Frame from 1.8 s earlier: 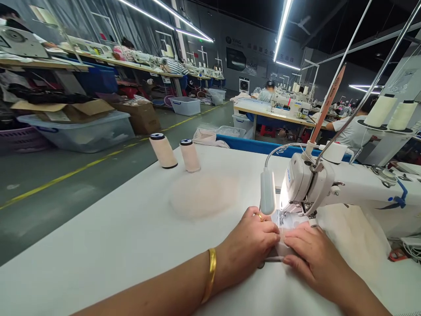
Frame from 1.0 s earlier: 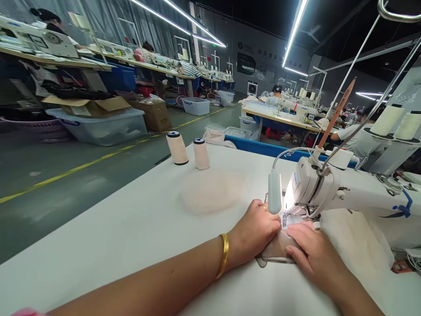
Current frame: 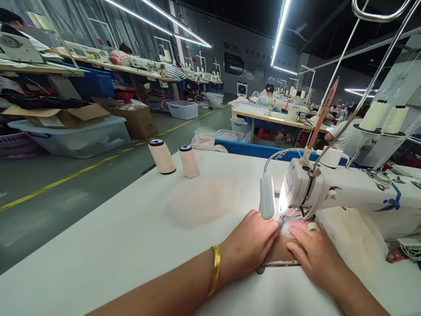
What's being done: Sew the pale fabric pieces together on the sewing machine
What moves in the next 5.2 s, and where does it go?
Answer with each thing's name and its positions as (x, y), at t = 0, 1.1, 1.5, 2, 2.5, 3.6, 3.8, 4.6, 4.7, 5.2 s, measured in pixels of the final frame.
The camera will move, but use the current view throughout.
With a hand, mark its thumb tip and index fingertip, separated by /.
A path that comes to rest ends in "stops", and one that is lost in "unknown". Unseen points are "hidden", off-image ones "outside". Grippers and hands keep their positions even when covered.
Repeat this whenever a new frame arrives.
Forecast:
sheer pale pink fabric piece: (284, 228) (281, 228) (281, 228) (285, 227) (286, 229) (278, 234) (280, 233) (284, 239) stops
left hand: (273, 233)/(272, 240) (274, 230)/(273, 232) (273, 228)/(273, 236) (278, 227)/(275, 232) (279, 237)/(278, 247) (278, 239)/(275, 241) (280, 234)/(276, 243) (276, 252)/(277, 260) (277, 253)/(277, 261) (275, 248)/(273, 261)
right hand: (292, 241)/(285, 237) (290, 240)/(282, 235) (289, 238)/(283, 237) (289, 238)/(284, 241) (294, 236)/(287, 237) (286, 235)/(284, 241) (286, 236)/(285, 242) (292, 246)/(288, 255) (293, 246)/(289, 255) (291, 249)/(283, 257)

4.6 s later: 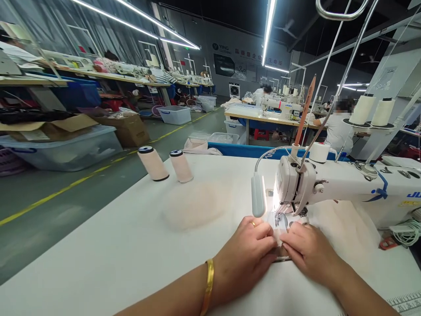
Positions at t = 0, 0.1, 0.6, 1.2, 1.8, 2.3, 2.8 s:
sheer pale pink fabric piece: (279, 236) (279, 236) (276, 237) (278, 235) (277, 233) (278, 222) (273, 222)
left hand: (272, 249)/(273, 257) (272, 250)/(273, 257) (270, 245)/(269, 258) (268, 250)/(276, 259) (265, 248)/(270, 260) (265, 237)/(269, 242) (257, 238)/(258, 243)
right hand: (288, 242)/(284, 250) (289, 242)/(285, 251) (286, 245)/(279, 253) (288, 241)/(279, 248) (290, 239)/(277, 241) (288, 233)/(277, 226) (289, 234)/(277, 230)

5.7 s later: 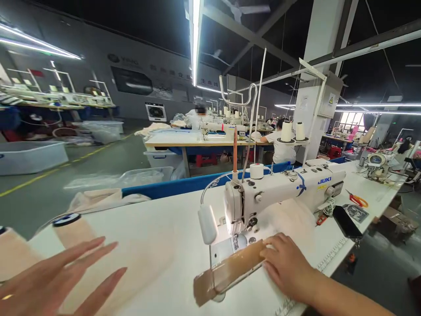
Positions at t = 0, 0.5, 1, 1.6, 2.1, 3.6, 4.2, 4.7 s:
sheer pale pink fabric piece: hidden (285, 220) (258, 288) (236, 306) outside (243, 302) stops
right hand: (265, 266)/(260, 263) (259, 234)/(259, 237) outside (289, 247)/(278, 251) (243, 313)/(235, 299) (236, 272)/(243, 273) (240, 266)/(246, 273) (242, 262)/(247, 269)

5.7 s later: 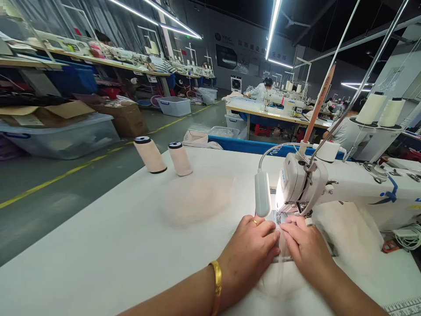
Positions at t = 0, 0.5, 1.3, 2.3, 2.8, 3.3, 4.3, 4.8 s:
sheer pale pink fabric piece: (281, 259) (282, 255) (286, 228) (282, 240) (285, 232) (284, 229) (279, 236) (281, 231)
left hand: (271, 245)/(275, 246) (277, 251)/(278, 242) (272, 236)/(275, 238) (273, 250)/(276, 266) (272, 234)/(277, 245) (280, 236)/(275, 251) (269, 242)/(273, 254) (270, 231)/(273, 242)
right hand: (290, 231)/(279, 230) (292, 231)/(280, 230) (295, 230)/(289, 236) (289, 250)/(297, 263) (281, 257)/(283, 241) (296, 240)/(288, 249) (298, 246)/(279, 246) (299, 243)/(278, 239)

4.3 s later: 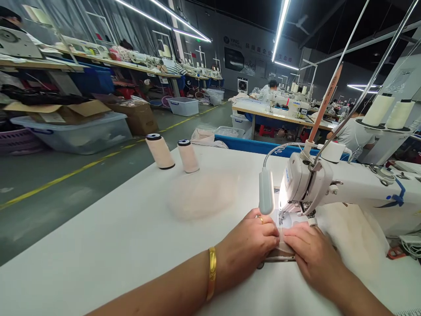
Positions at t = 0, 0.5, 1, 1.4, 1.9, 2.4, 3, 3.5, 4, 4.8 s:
sheer pale pink fabric piece: (282, 235) (283, 231) (282, 227) (277, 238) (283, 247) (283, 241) (280, 240) (282, 228) (282, 221) (255, 254)
left hand: (271, 241)/(275, 253) (272, 230)/(275, 241) unknown
right hand: (300, 247)/(281, 245) (301, 243)/(280, 238) (301, 241)/(281, 234) (296, 245)/(277, 235) (297, 248)/(285, 254) (301, 243)/(285, 242) (295, 254)/(282, 258) (300, 243)/(281, 239) (301, 236)/(283, 223) (281, 275)/(262, 274)

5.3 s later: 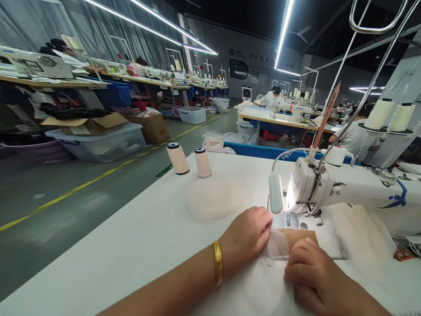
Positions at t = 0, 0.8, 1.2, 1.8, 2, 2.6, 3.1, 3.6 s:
sheer pale pink fabric piece: (275, 255) (291, 262) (289, 263) (292, 264) (298, 271) (300, 279) (293, 260) (295, 254)
left hand: (265, 227)/(264, 235) (278, 239)/(297, 235) (280, 245)/(293, 243) (283, 233)/(289, 244) (293, 247)/(298, 258) (281, 253)/(282, 251) (286, 254)/(285, 255) (290, 263)/(288, 251)
right hand: (299, 277)/(289, 287) (298, 243)/(299, 252) (299, 245)/(295, 253) (299, 244)/(292, 239) (310, 258)/(304, 263) (293, 237)/(298, 242) (303, 238)/(295, 244) (300, 236)/(288, 238)

